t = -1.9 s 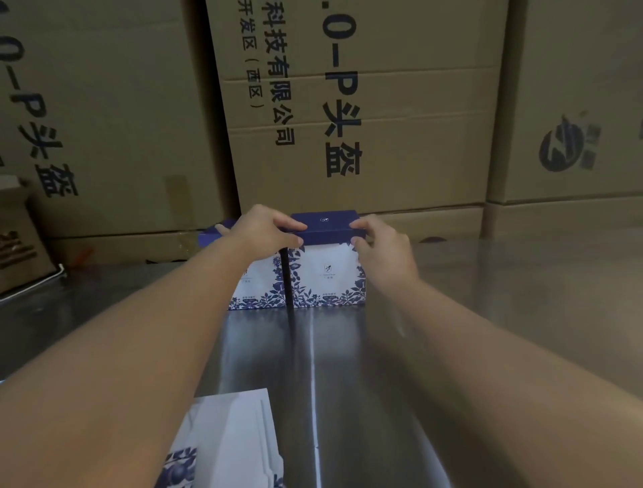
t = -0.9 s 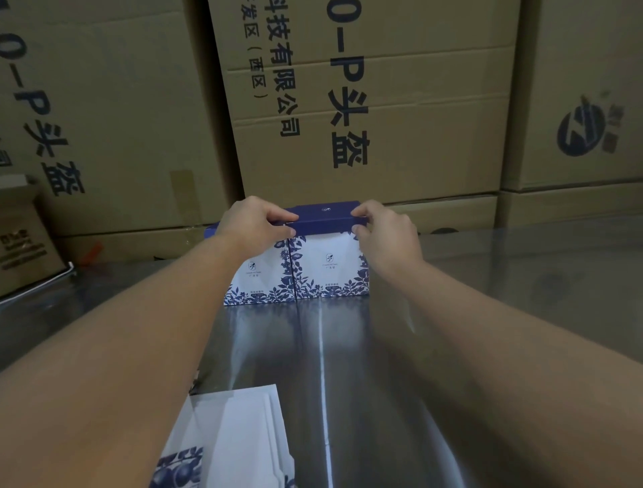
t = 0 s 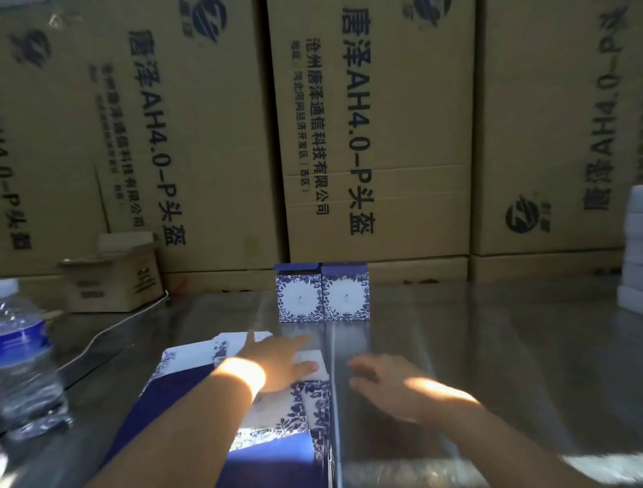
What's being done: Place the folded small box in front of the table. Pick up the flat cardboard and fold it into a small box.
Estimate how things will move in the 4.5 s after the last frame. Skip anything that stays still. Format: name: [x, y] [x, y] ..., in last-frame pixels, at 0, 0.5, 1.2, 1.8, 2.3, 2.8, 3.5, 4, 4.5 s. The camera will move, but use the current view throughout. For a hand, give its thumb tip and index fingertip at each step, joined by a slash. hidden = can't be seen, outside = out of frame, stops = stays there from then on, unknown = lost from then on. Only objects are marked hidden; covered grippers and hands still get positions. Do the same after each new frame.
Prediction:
blue and white cardboard box blank: [246, 413] [231, 426] [232, 425] [260, 418] [255, 419] [344, 365] [426, 358] [452, 353] [466, 359]
left hand: [315, 360]/[313, 332] [242, 388]/[197, 377] [212, 393]/[145, 386] [251, 371]/[220, 366] [259, 368]/[254, 390] [265, 326]/[273, 317] [387, 354]/[388, 366] [407, 356]/[402, 369] [399, 376]/[393, 366]
right hand: [349, 377]/[342, 363] [320, 437]/[331, 450] [311, 457]/[305, 418] [322, 438]/[343, 461] [315, 429]/[350, 457] [430, 366]/[424, 372] [492, 352]/[482, 348] [503, 345]/[441, 340] [522, 341]/[515, 344]

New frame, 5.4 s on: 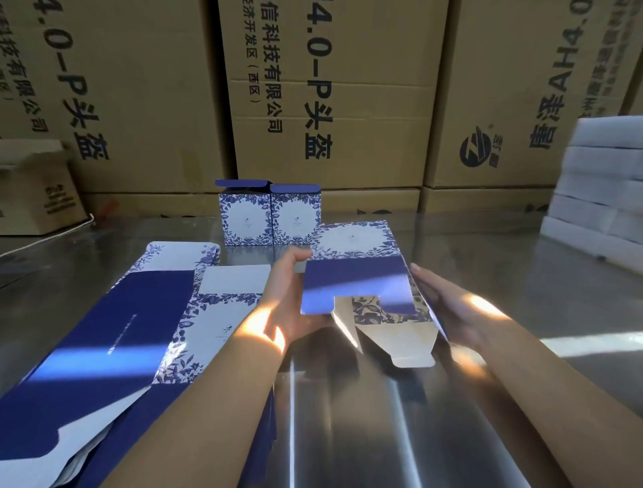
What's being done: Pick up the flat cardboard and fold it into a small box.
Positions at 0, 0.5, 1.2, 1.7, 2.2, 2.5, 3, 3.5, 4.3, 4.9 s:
blue and white cardboard box blank: [362, 282] [377, 282] [380, 294] [382, 296] [379, 295] [378, 294] [358, 276] [358, 248] [370, 252] [370, 253]
left hand: [321, 253]/[339, 270] [311, 283]/[305, 287] [335, 278]/[322, 287] [338, 285]/[320, 287] [333, 286]/[310, 279] [333, 284]/[312, 279] [301, 239]/[334, 259] [303, 227]/[353, 249] [331, 235]/[370, 245] [330, 236]/[364, 242]
right hand: [406, 271]/[383, 282] [413, 271]/[394, 287] [409, 292]/[404, 304] [410, 301]/[416, 311] [410, 305]/[417, 313] [411, 301]/[419, 309] [408, 285]/[390, 259] [396, 300]/[373, 248] [381, 307]/[381, 243] [383, 308]/[375, 245]

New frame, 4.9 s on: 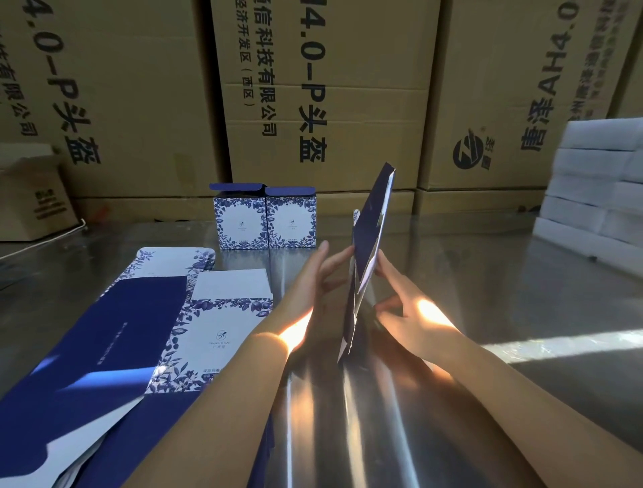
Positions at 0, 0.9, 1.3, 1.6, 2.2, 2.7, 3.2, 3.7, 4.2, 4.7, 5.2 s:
blue and white cardboard box blank: [367, 257] [375, 254] [374, 255] [372, 255] [371, 257] [372, 260] [375, 269] [369, 273] [378, 253] [390, 242] [387, 251]
left hand: [326, 240]/[360, 245] [380, 304]/[380, 254] [377, 311]/[378, 255] [371, 309]/[374, 255] [349, 308]/[364, 258] [362, 310]/[378, 257] [334, 312]/[333, 256] [314, 296]/[314, 264] [350, 295]/[349, 244] [371, 304]/[383, 249] [367, 301]/[379, 249]
right hand: [380, 312]/[372, 248] [368, 286]/[371, 250] [367, 291]/[367, 249] [364, 297]/[369, 245] [380, 292]/[382, 246] [377, 296]/[371, 248] [398, 280]/[414, 230] [419, 290]/[411, 262] [395, 281]/[411, 233] [390, 285]/[385, 255] [456, 229]/[414, 241]

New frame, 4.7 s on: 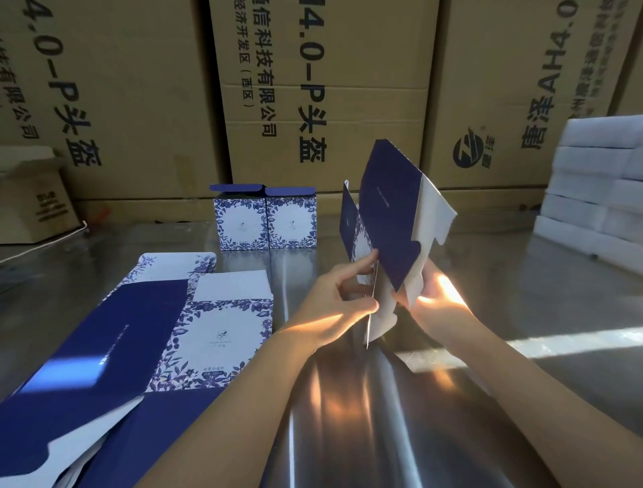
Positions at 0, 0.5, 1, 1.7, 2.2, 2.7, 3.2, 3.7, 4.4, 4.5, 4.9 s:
blue and white cardboard box blank: [390, 241] [386, 251] [413, 274] [386, 264] [384, 244] [388, 257] [396, 254] [391, 251] [385, 249] stops
left hand: [371, 303]/[382, 249] [367, 301]/[378, 249] [377, 304]/[380, 267] [324, 255]/[327, 279] [343, 253]/[348, 286] [323, 249]/[334, 281] [322, 259]/[326, 263] [319, 249]/[326, 255] [348, 263]/[356, 285] [350, 264]/[357, 286] [327, 258]/[334, 263]
right hand: [390, 285]/[384, 255] [456, 228]/[414, 240] [455, 260]/[430, 269] [430, 258]/[431, 242] [408, 280]/[414, 256] [433, 242]/[428, 254] [461, 243]/[451, 237] [453, 237]/[449, 233] [421, 248]/[416, 247] [422, 247]/[417, 247] [439, 241]/[440, 244]

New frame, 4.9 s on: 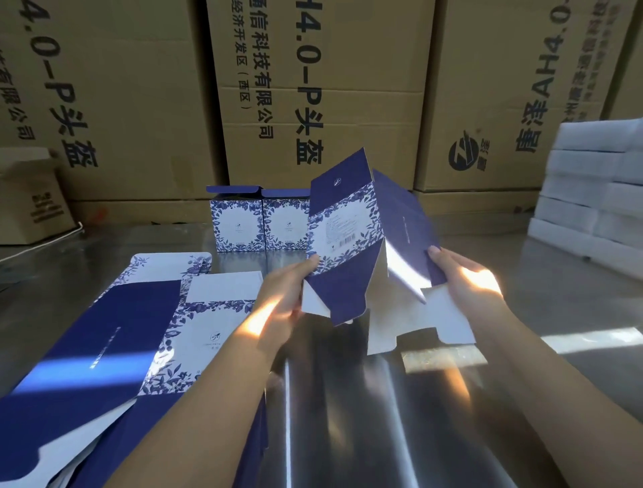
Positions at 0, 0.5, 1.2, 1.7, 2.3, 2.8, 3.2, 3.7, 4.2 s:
blue and white cardboard box blank: [380, 252] [383, 256] [379, 269] [378, 263] [370, 262] [376, 246] [383, 249] [380, 240] [373, 237]
left hand: [322, 259]/[329, 264] [311, 249]/[318, 257] [330, 282]/[325, 280] [308, 242]/[320, 240] [307, 242]/[323, 248] [323, 243]/[331, 230] [352, 282]/[327, 228] [323, 254]/[331, 257] [329, 270]/[324, 222]
right hand: [433, 243]/[434, 246] [417, 259]/[421, 274] [416, 280]/[415, 272] [419, 257]/[401, 271] [433, 238]/[403, 254] [422, 260]/[406, 254] [414, 266]/[407, 264] [416, 260]/[421, 261] [431, 274]/[411, 238]

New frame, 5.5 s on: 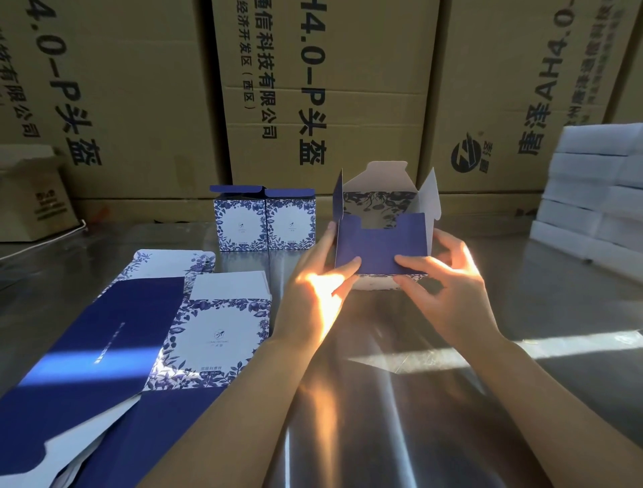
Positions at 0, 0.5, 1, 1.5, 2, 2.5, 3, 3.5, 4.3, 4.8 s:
left hand: [351, 276]/[347, 241] [353, 277]/[362, 267] [350, 256]/[350, 241] [346, 259]/[350, 250] [340, 262]/[339, 251] [339, 265]/[341, 251] [342, 267]/[340, 255] [346, 271]/[333, 234] [345, 270]/[344, 243] [352, 274]/[348, 264]
right hand: [398, 280]/[400, 259] [401, 278]/[401, 266] [401, 266]/[411, 237] [401, 265]/[397, 253] [410, 266]/[407, 250] [409, 267]/[405, 257] [411, 265]/[410, 259] [409, 266]/[409, 260] [410, 267]/[409, 261] [402, 273]/[401, 273]

